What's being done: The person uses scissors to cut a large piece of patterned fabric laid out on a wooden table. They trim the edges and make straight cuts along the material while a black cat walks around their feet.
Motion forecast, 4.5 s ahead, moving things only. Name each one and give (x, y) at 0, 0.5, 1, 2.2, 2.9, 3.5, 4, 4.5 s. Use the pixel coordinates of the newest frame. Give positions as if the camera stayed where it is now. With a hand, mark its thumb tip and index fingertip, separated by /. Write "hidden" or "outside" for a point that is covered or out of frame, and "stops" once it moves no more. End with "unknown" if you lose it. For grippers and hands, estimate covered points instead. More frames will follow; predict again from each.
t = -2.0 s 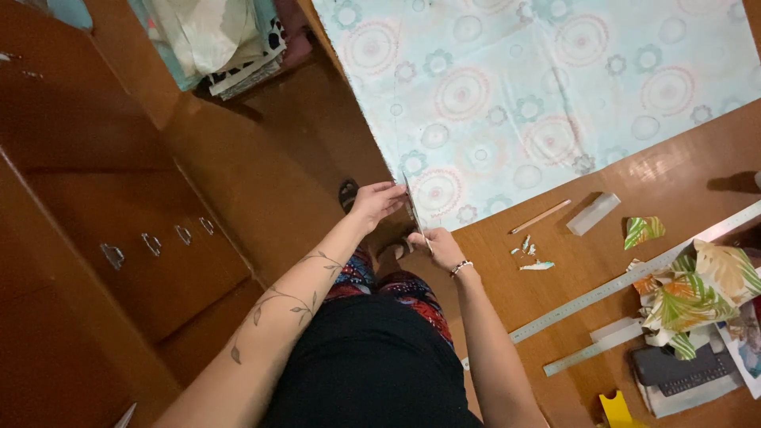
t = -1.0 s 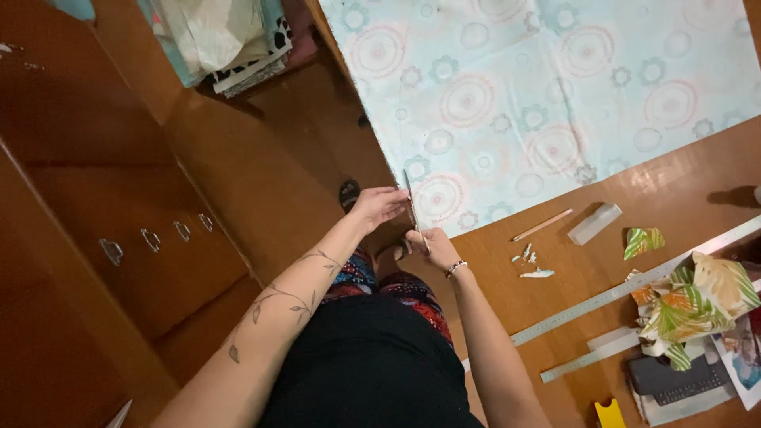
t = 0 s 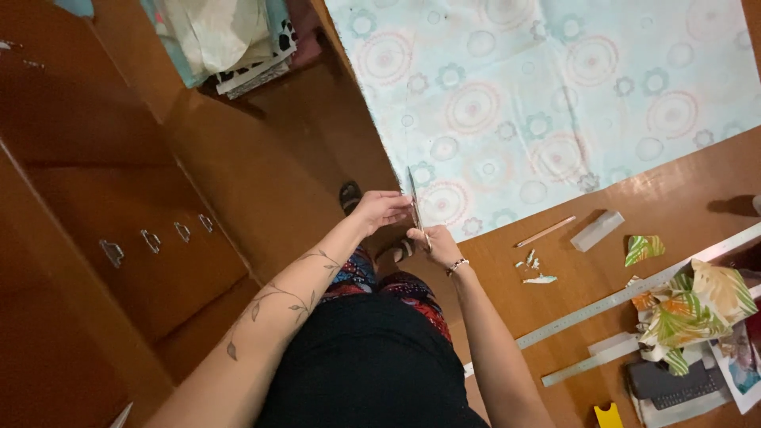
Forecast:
metal scissors: (417, 208) (413, 200) (411, 191) (410, 169) (407, 163) (405, 150) (407, 137) (408, 131)
light blue circle-patterned fabric: (537, 88) (537, 86) (537, 85) (532, 78) (529, 83) (527, 76) (527, 74) (529, 81)
left hand: (413, 200)/(402, 194) (408, 201)/(403, 196) (408, 201)/(404, 197) (400, 203)/(396, 198) (396, 204)/(387, 196) (391, 202)/(385, 194) (382, 200)/(380, 190) (381, 197)/(379, 189)
right hand: (404, 228)/(423, 248) (402, 219)/(418, 240) (397, 209)/(412, 230) (395, 190)/(406, 211) (391, 178)/(400, 204) (388, 165)/(399, 193) (388, 154)/(398, 183) (391, 146)/(399, 175)

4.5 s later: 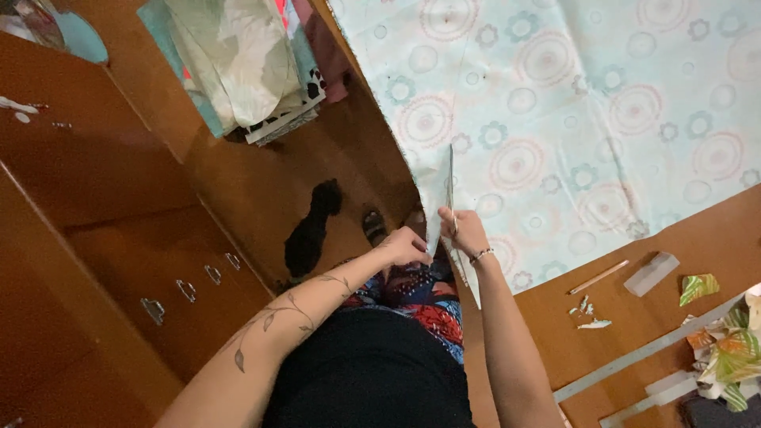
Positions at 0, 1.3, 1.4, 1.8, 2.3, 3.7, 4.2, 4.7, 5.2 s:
metal scissors: (452, 191) (451, 164) (452, 163) (450, 159) (448, 159) (447, 157) (449, 149) (450, 138) (453, 123)
light blue circle-patterned fabric: (565, 126) (560, 120) (560, 119) (557, 107) stops
left hand: (431, 261)/(425, 248) (431, 264)/(428, 254) (432, 262)/(428, 251) (431, 266)/(427, 254) (422, 195)/(411, 191) (428, 55)/(425, 23) stops
right hand: (436, 207)/(445, 234) (434, 178)/(443, 210) (433, 178)/(443, 209) (433, 174)/(441, 207) (430, 176)/(440, 201) (427, 174)/(436, 200) (429, 165)/(438, 193) (430, 152)/(436, 181) (433, 138)/(436, 171)

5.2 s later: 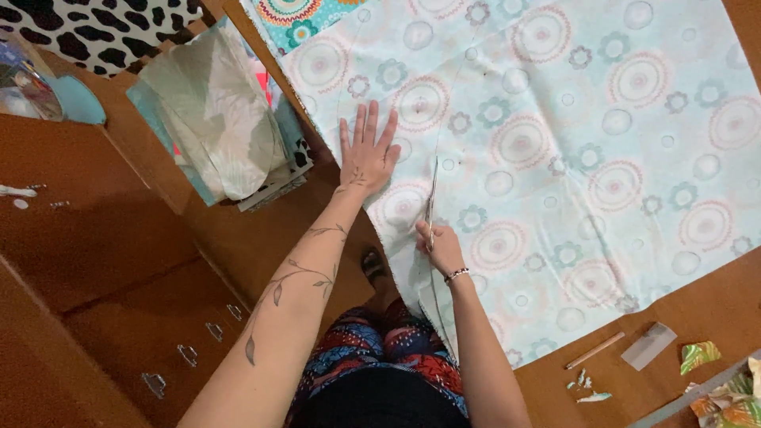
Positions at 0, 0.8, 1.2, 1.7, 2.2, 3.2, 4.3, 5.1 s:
metal scissors: (432, 204) (431, 196) (433, 191) (430, 186) (432, 173) (433, 161) (436, 149) (439, 133)
left hand: (400, 142)/(397, 112) (399, 144)/(396, 113) (401, 144)/(396, 113) (408, 125)/(389, 110) (402, 85)/(398, 52) stops
right hand: (412, 222)/(418, 251) (411, 208)/(418, 239) (411, 204)/(420, 237) (411, 200)/(418, 230) (411, 187)/(416, 218) (411, 174)/(417, 203) (413, 156)/(417, 191) (418, 140)/(417, 175)

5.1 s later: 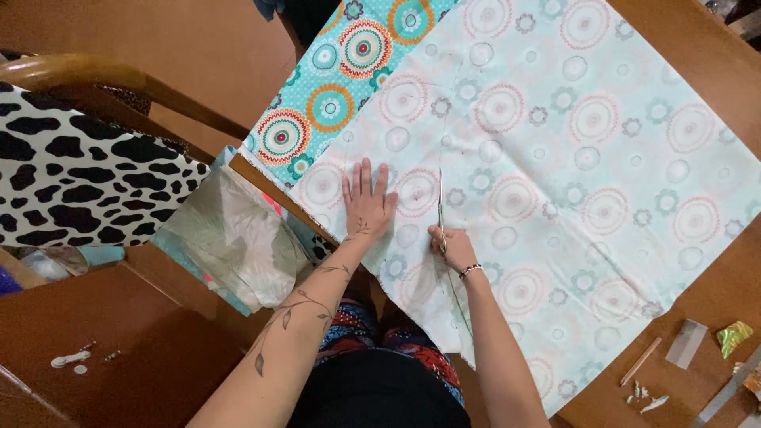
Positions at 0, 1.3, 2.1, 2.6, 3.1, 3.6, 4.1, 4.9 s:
metal scissors: (440, 213) (439, 199) (438, 182) (437, 179) (440, 168) (439, 168) (440, 157) (439, 153)
right hand: (424, 225)/(432, 251) (421, 212)/(430, 240) (420, 193)/(425, 226) (417, 189)/(425, 219) (423, 173)/(425, 209) (420, 176)/(428, 206) (423, 165)/(430, 201) (420, 159)/(426, 194)

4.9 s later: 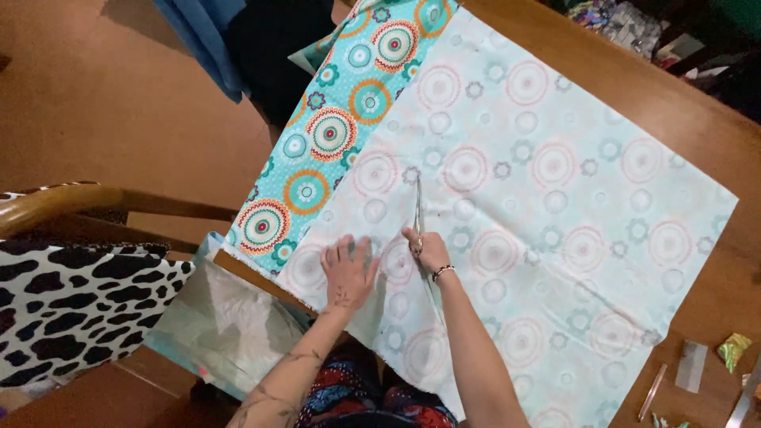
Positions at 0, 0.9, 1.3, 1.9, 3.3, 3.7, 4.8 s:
metal scissors: (419, 218) (417, 201) (418, 196) (419, 185) (506, 313) (526, 336) (492, 353)
light blue circle-patterned fabric: (493, 232) (493, 232) (493, 232) (493, 232) (493, 232) (493, 236) (517, 259)
left hand: (377, 258)/(365, 239) (378, 248)/(378, 230) (377, 248)/(378, 230) (377, 247)/(379, 229) (384, 256)/(380, 236) (388, 259)/(382, 236) (467, 410)/(445, 410)
right hand: (401, 227)/(412, 258) (401, 210)/(408, 245) (400, 208)/(410, 238) (404, 190)/(407, 221) (477, 311)/(488, 325) (507, 340)/(529, 353) (477, 385)/(486, 387)

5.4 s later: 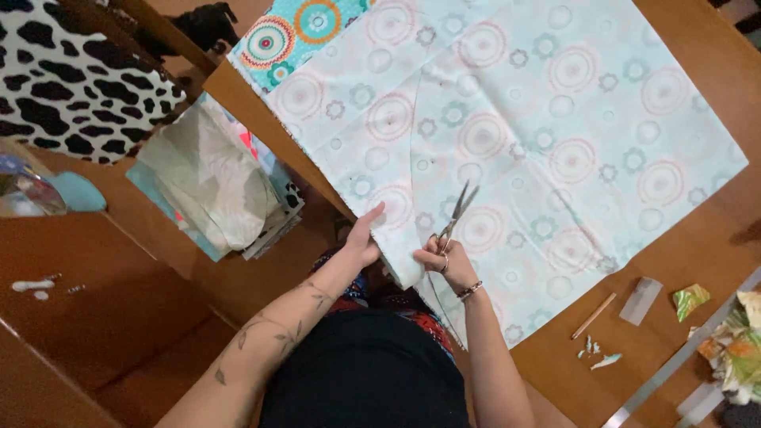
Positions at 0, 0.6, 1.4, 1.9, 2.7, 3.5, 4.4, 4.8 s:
metal scissors: (452, 225) (453, 221) (440, 202) (438, 202) (429, 203) (424, 205) (421, 209) (418, 209)
light blue circle-patterned fabric: (499, 140) (492, 128) (482, 115) stops
left hand: (388, 198)/(395, 207) (401, 218)/(390, 228) stops
right hand: (413, 252)/(435, 252) (464, 244)/(481, 240) (460, 219)/(477, 205) (459, 219)/(477, 205) (453, 216)/(469, 203) (443, 222)/(463, 209) (439, 229)/(458, 220) (428, 227)/(450, 219)

